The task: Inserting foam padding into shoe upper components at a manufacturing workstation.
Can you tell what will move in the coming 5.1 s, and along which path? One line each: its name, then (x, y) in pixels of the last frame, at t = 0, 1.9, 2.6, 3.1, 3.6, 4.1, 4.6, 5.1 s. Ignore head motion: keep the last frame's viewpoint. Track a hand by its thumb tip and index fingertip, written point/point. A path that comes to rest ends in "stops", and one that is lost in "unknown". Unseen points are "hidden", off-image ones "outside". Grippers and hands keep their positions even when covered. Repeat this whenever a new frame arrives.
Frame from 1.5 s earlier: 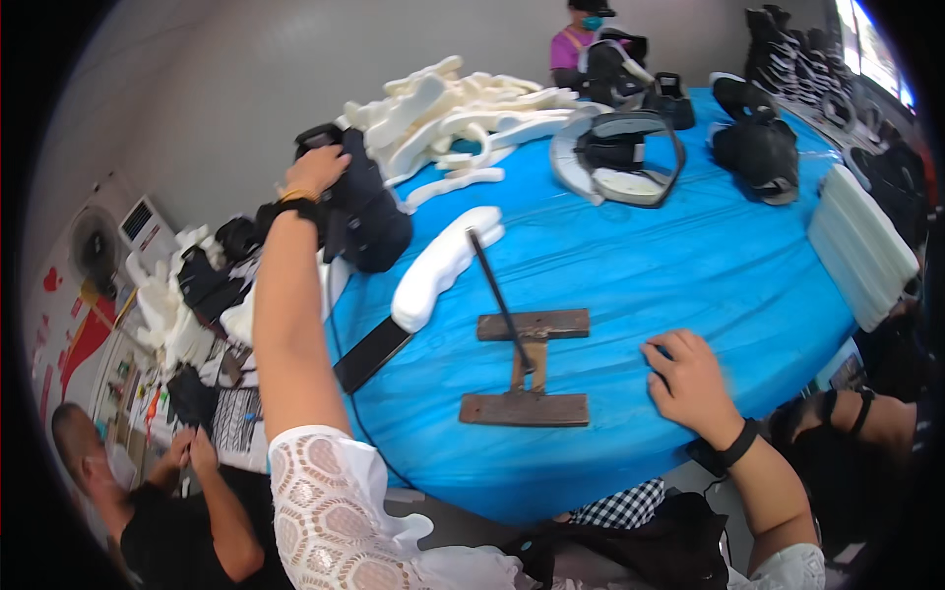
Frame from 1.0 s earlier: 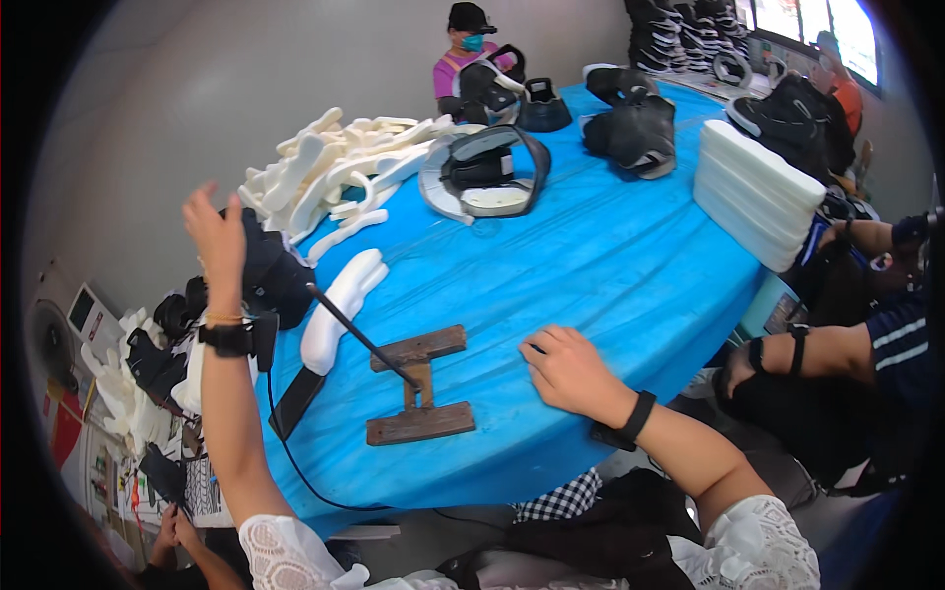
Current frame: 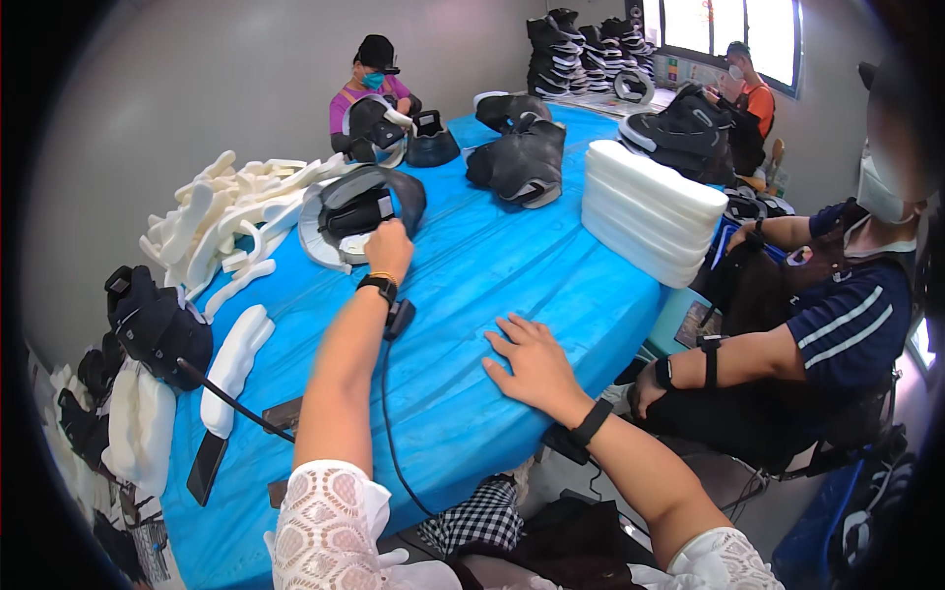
black shoe upper with gray trim: (362, 214) (124, 494) stops
black shoe upper with mesh tongue: (520, 171) (520, 171) (493, 182) (496, 184) (454, 214) (419, 378) (419, 424) (438, 447)
black shoe upper with white edge: (532, 140) (532, 140) (532, 140) (532, 140) (497, 163) (396, 267) (396, 267) (414, 268)
left hand: (398, 228)/(397, 226) (144, 522)/(133, 518) (247, 559)/(243, 553) (249, 557)/(246, 550) (248, 558)/(246, 554) (235, 543)/(231, 539) (269, 341)/(267, 310) (356, 269)/(357, 256)
right hand: (490, 357)/(494, 329) (524, 246)/(517, 230) (499, 183)/(524, 152) (494, 186)/(540, 174) (475, 209)/(513, 189) (518, 365)/(498, 328) (541, 372)/(495, 331) (535, 385)/(484, 358)

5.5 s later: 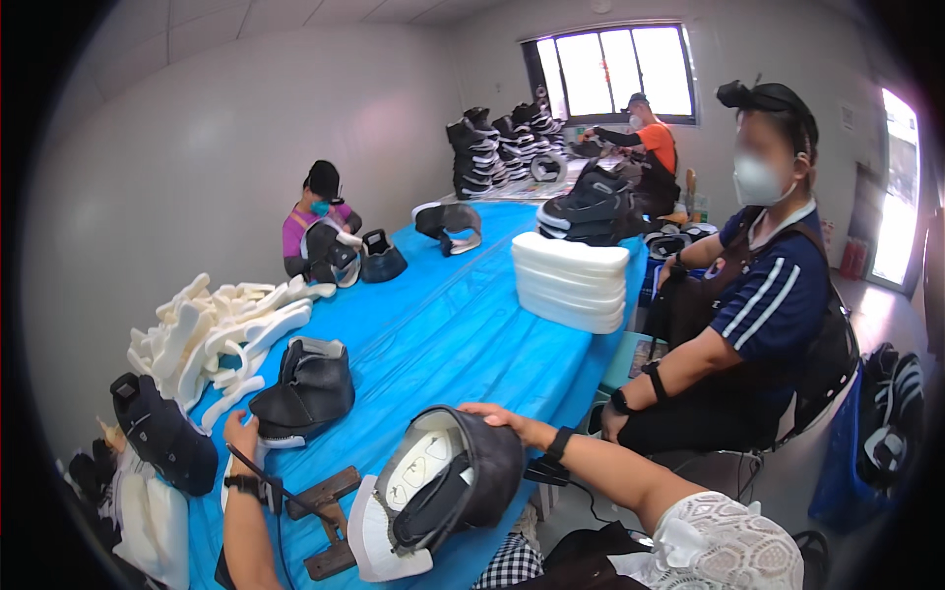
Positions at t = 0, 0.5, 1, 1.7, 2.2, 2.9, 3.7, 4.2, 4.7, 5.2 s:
black shoe upper with mesh tongue: (440, 484) (400, 378) (422, 407) (412, 470) stops
white foam padding piece: (252, 451) (252, 451) (252, 451) (244, 458) (213, 459) (418, 550) hidden outside outside outside
stack of white foam padding: (255, 461) (255, 461) (255, 461) (259, 450) (230, 450) (441, 534) (327, 549) (261, 512) stops
left hand: (256, 407)/(248, 404) (270, 538)/(240, 505) (271, 530)/(244, 507) (256, 478)/(229, 466) (205, 477)/(196, 467) outside unknown
right hand: (491, 414)/(458, 408) (495, 355)/(461, 362) (482, 429)/(424, 448) outside outside outside/(430, 546) (362, 588)/(340, 574) outside/(293, 574) outside outside

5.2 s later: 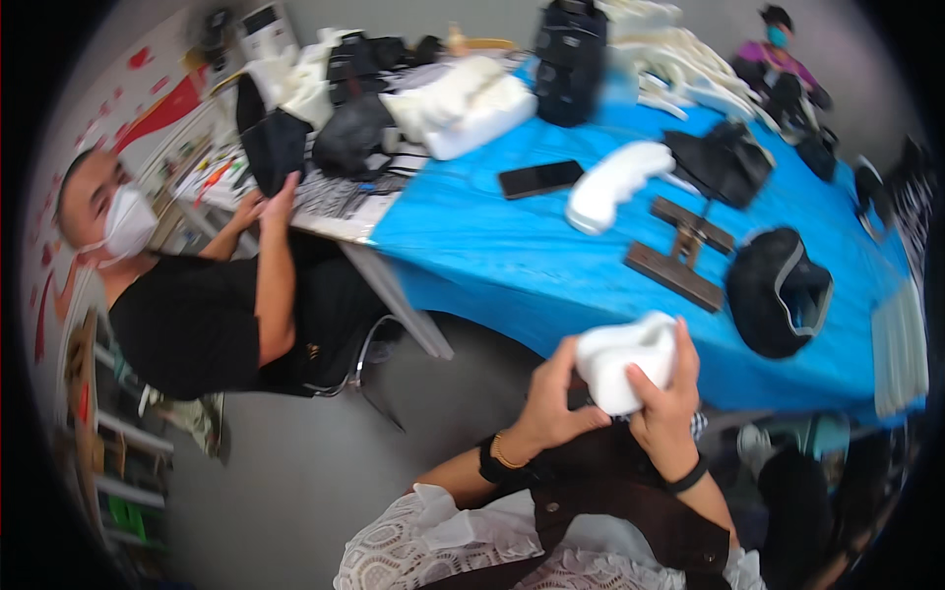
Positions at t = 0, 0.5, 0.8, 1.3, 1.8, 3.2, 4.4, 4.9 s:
black shoe upper with mesh tongue: (778, 291) (778, 291) (778, 291) (778, 291) (778, 291) (739, 337) (688, 439) (669, 515)
white foam padding piece: (626, 363) (635, 398) (638, 404) (649, 404) (653, 399) (619, 387) (442, 405) (583, 589)
left hand: (620, 411)/(601, 335) (608, 422)/(605, 374) (623, 433)/(612, 376) (640, 428)/(629, 382) (637, 419)/(639, 378) (620, 430)/(638, 376) (453, 450)/(471, 355) (564, 574)/(605, 550)
right hand: (639, 384)/(626, 364) (654, 425)/(669, 360) (650, 431)/(668, 378) (653, 420)/(669, 379) (708, 409)/(719, 375) (781, 311)/(781, 341) (766, 449)/(772, 428) (660, 480)/(656, 468)

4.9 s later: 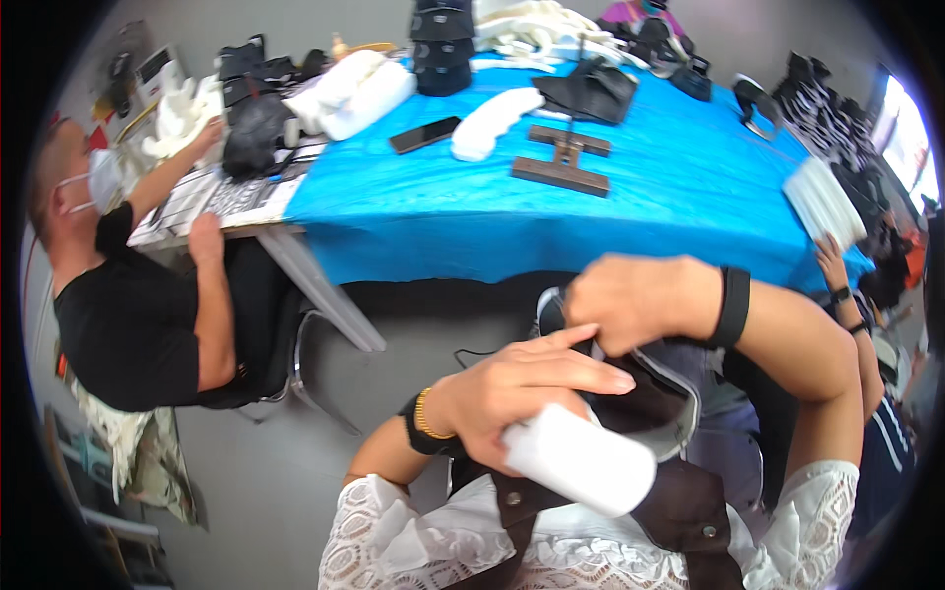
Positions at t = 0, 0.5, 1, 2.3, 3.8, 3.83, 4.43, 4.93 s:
black shoe upper with mesh tongue: (635, 381) (597, 357) (589, 349) (631, 373) (606, 377) stops
white foam padding piece: (580, 459) (599, 402) (498, 367) (630, 245) (573, 376) stops
left hand: (551, 448)/(579, 401) (580, 429)/(589, 387) (513, 400)/(504, 339) (621, 317)/(603, 264) (552, 391)/(560, 346) (552, 391)/(560, 346) (543, 399)/(551, 354) (544, 398)/(552, 352)
right hand: (603, 332)/(595, 325) (602, 353)/(582, 350) (683, 316)/(647, 289) (640, 280)/(614, 262) (618, 325)/(599, 284) (618, 325)/(599, 284) (614, 322)/(595, 287) (617, 322)/(590, 288)

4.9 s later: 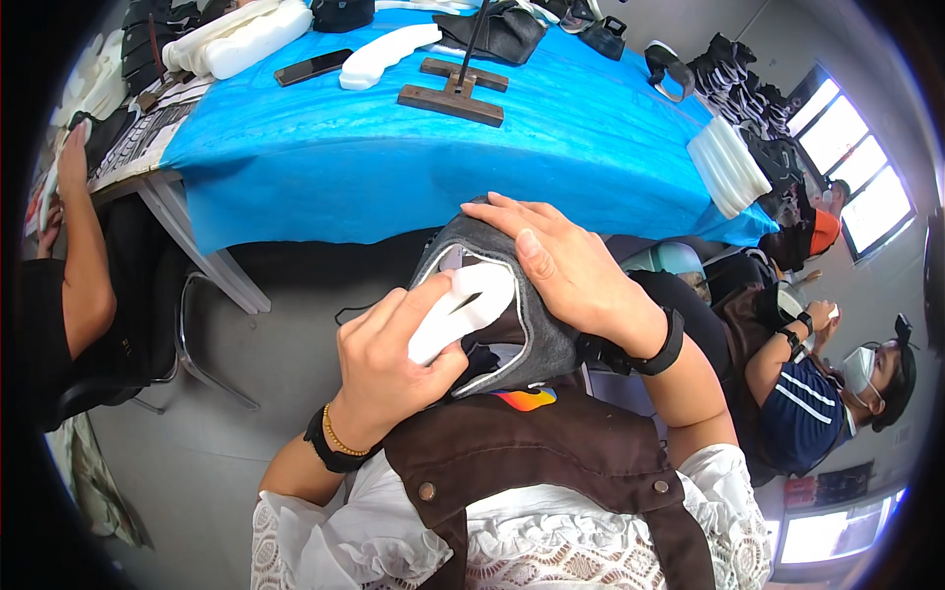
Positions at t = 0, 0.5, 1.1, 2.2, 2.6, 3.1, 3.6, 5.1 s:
black shoe upper with mesh tongue: (509, 307) (510, 310) (483, 260) (488, 250) (495, 253) (498, 250) (505, 255) (489, 253)
white foam padding piece: (465, 308) (467, 313) (502, 298) (511, 303) (500, 316) (520, 283) (520, 306) (503, 287)
left hand: (438, 333)/(442, 277) (444, 336)/(447, 278) (485, 327)/(487, 261) (477, 311)/(463, 288) (459, 291)/(450, 294) (460, 299)/(450, 284) (470, 293)/(462, 298) (464, 277)/(422, 261)
right hand: (518, 235)/(483, 204) (513, 240)/(483, 207) (520, 268)/(525, 212) (527, 325)/(519, 232) (531, 341)/(517, 258) (553, 313)/(545, 236) (545, 333)/(534, 245) (546, 322)/(528, 237)

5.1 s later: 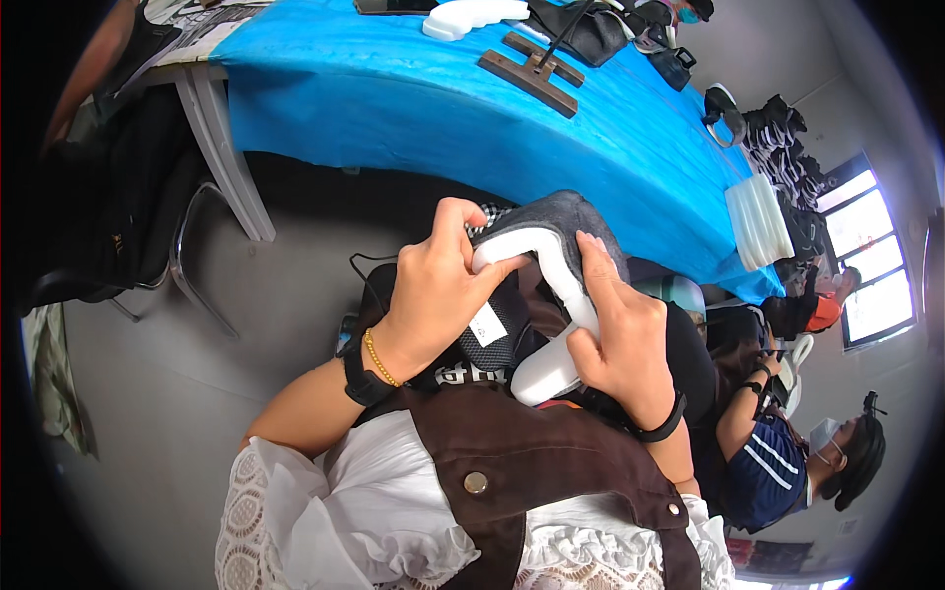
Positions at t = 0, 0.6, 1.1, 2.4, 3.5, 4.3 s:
black shoe upper with mesh tongue: (549, 236) (556, 237) (543, 224) (548, 228) (504, 218) (499, 255)
white foam padding piece: (554, 273) (542, 302) (566, 261) (574, 262) (479, 227) (463, 251)
left hand: (515, 253)/(479, 225) (496, 230)/(524, 217) (503, 254)/(508, 174) (484, 263)/(504, 215) (533, 301)/(536, 270) (463, 245)/(455, 250)
right hand: (586, 318)/(592, 232) (567, 326)/(562, 235) (615, 295)/(590, 216) (621, 299)/(602, 221) (571, 238)/(556, 192) (536, 213)/(522, 194)

